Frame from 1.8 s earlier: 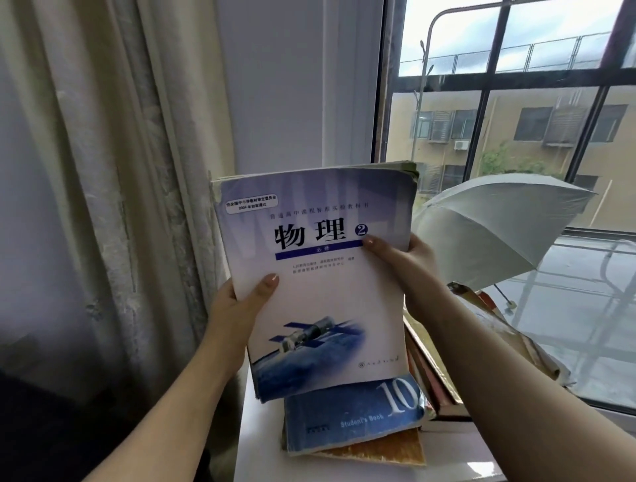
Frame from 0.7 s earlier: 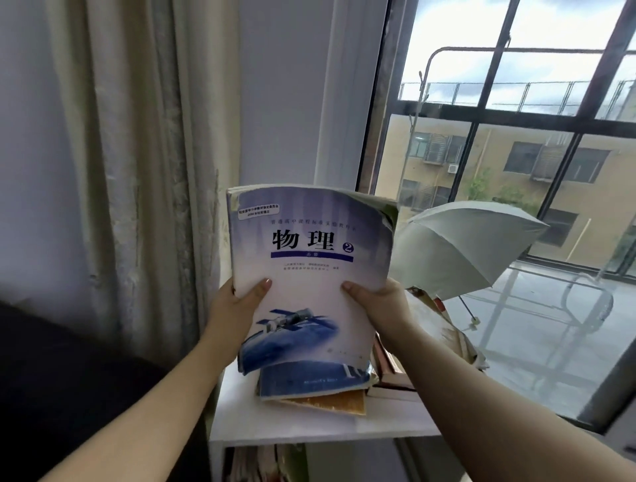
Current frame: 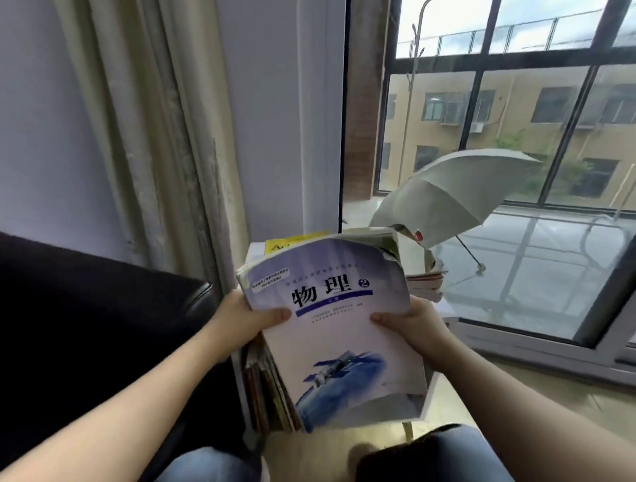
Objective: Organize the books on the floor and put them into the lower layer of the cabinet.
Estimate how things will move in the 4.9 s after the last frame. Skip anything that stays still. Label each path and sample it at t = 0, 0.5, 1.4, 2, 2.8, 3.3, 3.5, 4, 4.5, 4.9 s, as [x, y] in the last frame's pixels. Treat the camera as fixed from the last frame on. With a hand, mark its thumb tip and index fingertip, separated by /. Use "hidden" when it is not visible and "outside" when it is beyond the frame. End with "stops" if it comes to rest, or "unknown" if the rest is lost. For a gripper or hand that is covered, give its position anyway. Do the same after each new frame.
purple and white physics textbook bundle: [338, 328] [358, 402] [341, 365] [354, 370] [326, 377] [314, 379] [315, 376] [314, 376] [310, 375] [314, 378]
left hand: [288, 312]/[286, 295] [322, 379]/[317, 380] [344, 346]/[344, 350] [294, 386]/[294, 354] [295, 383]/[296, 359] [299, 376]/[296, 349] [303, 368]/[286, 335] [310, 365]/[297, 347] [307, 352]/[297, 348] [293, 351]/[287, 337]
right hand: [371, 316]/[370, 309] [382, 382]/[386, 378] [345, 382]/[350, 373] [358, 365]/[362, 355] [321, 372]/[323, 356] [306, 369]/[310, 369] [312, 377]/[315, 380] [314, 395]/[316, 384] [308, 378]/[306, 369] [314, 382]/[311, 381]

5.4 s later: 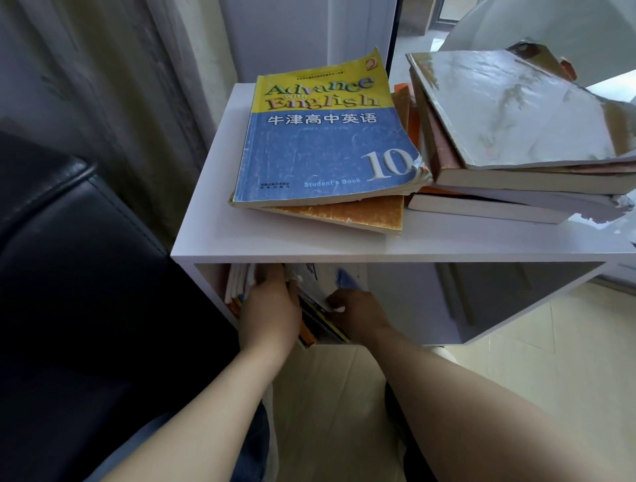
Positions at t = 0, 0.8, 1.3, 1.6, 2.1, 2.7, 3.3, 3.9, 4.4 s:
purple and white physics textbook bundle: [330, 286] [331, 288] [382, 294] [391, 293] [386, 295] stops
blue and yellow English textbook: [324, 132] [324, 132] [324, 132] [324, 132] [327, 129] [324, 137] [318, 140] [305, 115] [241, 10]
thin glossy tan textbook: [519, 109] [519, 109] [519, 109] [519, 109] [519, 109] [519, 109] [519, 109] [524, 106] [408, 126]
left hand: [290, 271]/[280, 260] [304, 299]/[298, 307] [304, 315]/[303, 319] [326, 320]/[333, 318] [285, 184]/[262, 154] [249, 150]/[247, 163] [261, 100]/[273, 105] [245, 84]/[253, 77] [159, 11]/[164, 13]
right hand: [328, 310]/[325, 297] [321, 332]/[332, 316] [333, 339]/[338, 306] [354, 332]/[351, 307] [411, 211]/[390, 197] [268, 200]/[304, 149] [271, 108]/[287, 153] [460, 118]/[455, 112] [367, 76]/[348, 84]

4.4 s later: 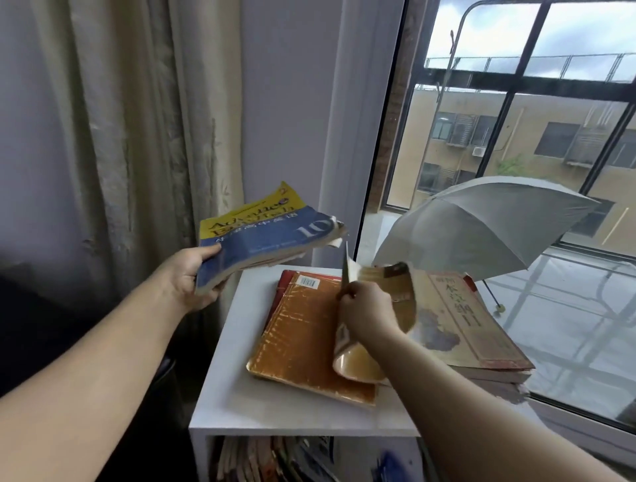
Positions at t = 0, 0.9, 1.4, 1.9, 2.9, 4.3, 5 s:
purple and white physics textbook bundle: [363, 460] [363, 460] [363, 460] [363, 460] [363, 460] [363, 460] [368, 481]
blue and yellow English textbook: [266, 234] [310, 307] [262, 280] [277, 289] [400, 217] [376, 452] [397, 446]
thin glossy tan textbook: [376, 320] [359, 324] [327, 334] [396, 288] [312, 255] outside [388, 449]
left hand: [225, 246]/[231, 253] [266, 305]/[275, 313] [227, 286]/[228, 280] [241, 289]/[245, 283] [283, 251]/[280, 223] outside [346, 469]/[358, 477]
right hand: [350, 294]/[336, 293] [319, 338]/[329, 319] [302, 380]/[319, 327] [416, 283]/[406, 276] [349, 264]/[359, 258] outside [405, 461]/[405, 438]

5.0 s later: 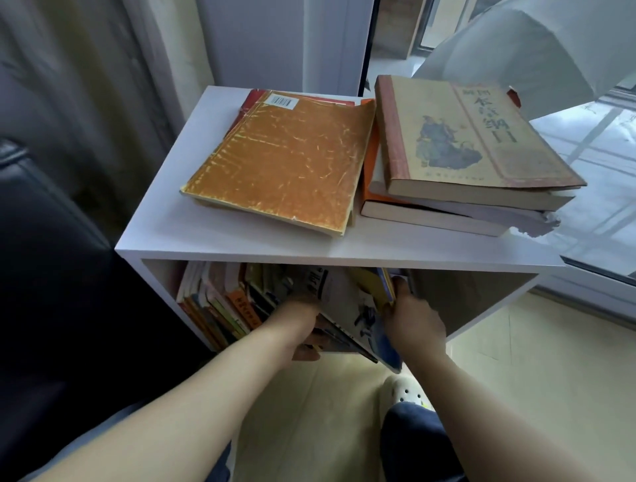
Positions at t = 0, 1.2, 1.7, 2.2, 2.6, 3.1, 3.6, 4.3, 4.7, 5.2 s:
purple and white physics textbook bundle: [348, 313] [317, 310] [347, 330] [337, 331] [334, 339] [334, 339] [334, 339] hidden hidden hidden
blue and yellow English textbook: [383, 286] hidden hidden [413, 321] [385, 283] hidden hidden hidden hidden hidden
thin glossy tan textbook: [370, 286] [368, 307] [354, 298] [358, 304] [357, 318] [357, 318] [357, 318] hidden hidden hidden
worn orange-brown math textbook: [286, 161] [286, 161] [286, 161] [286, 161] [286, 161] [286, 161] [291, 145] outside outside [236, 105]
left hand: [319, 300]/[329, 306] [312, 292]/[317, 292] [329, 298]/[331, 299] [318, 304]/[322, 310] [307, 326]/[305, 323] [252, 208]/[266, 198] [233, 210]/[244, 144] [234, 4]/outside outside [193, 78]/[209, 88]
right hand: [387, 298]/[392, 278] [328, 309]/[330, 301] [364, 351]/[357, 331] [361, 331]/[356, 313] [361, 354]/[360, 335] [370, 245]/[360, 213] [290, 219]/[295, 165] outside outside [384, 123]/[403, 84]

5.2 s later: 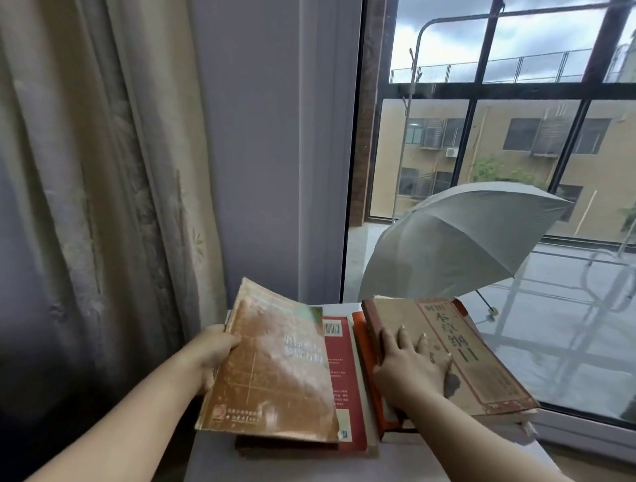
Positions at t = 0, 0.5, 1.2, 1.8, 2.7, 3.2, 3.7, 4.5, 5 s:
worn orange-brown math textbook: [275, 366] [251, 302] [248, 314] [225, 316] [236, 339] [256, 419] [256, 419] [256, 419] [189, 432]
thick Red Chamber book with beige front and red back: [343, 383] [343, 383] [310, 379] [323, 380] [343, 294] [293, 278] [258, 280] [303, 346] [282, 412]
left hand: [237, 339]/[247, 341] [221, 314]/[240, 317] [209, 312]/[222, 315] [184, 318]/[195, 317] [199, 309]/[201, 314] [287, 301]/[241, 245] [216, 272]/[210, 265] [272, 337]/[274, 332] [255, 390]/[245, 390]
right hand: [381, 353]/[385, 318] [374, 349]/[383, 323] [239, 445]/[227, 392] [249, 448]/[248, 456] [351, 247]/[358, 244] [282, 258]/[292, 240] [289, 246]/[343, 207] [319, 331]/[321, 327] [311, 394]/[312, 389]

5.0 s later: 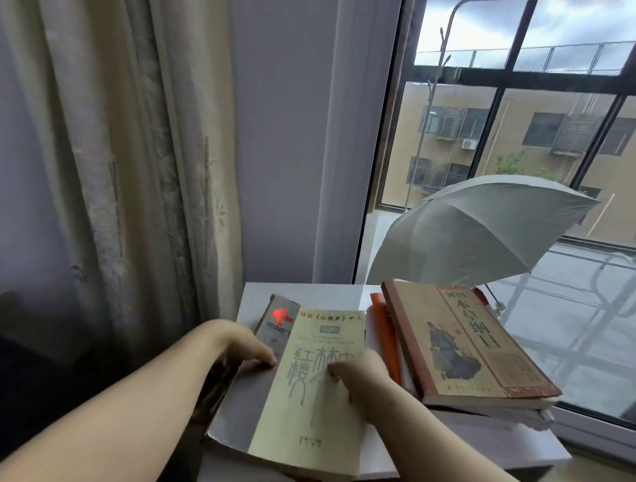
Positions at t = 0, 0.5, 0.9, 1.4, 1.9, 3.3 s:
worn orange-brown math textbook: [214, 393] [270, 299] [320, 217] [377, 237] outside outside
thick Red Chamber book with beige front and red back: [298, 383] [318, 301] [312, 304] [360, 347] outside outside
left hand: [276, 359]/[265, 359] [293, 287]/[284, 266] [292, 296]/[288, 271] [324, 364]/[325, 331] outside [338, 474]/outside
right hand: [330, 368]/[330, 364] [336, 309]/[352, 304] [326, 311]/[336, 292] [374, 390]/[387, 364] outside [415, 475]/[408, 453]

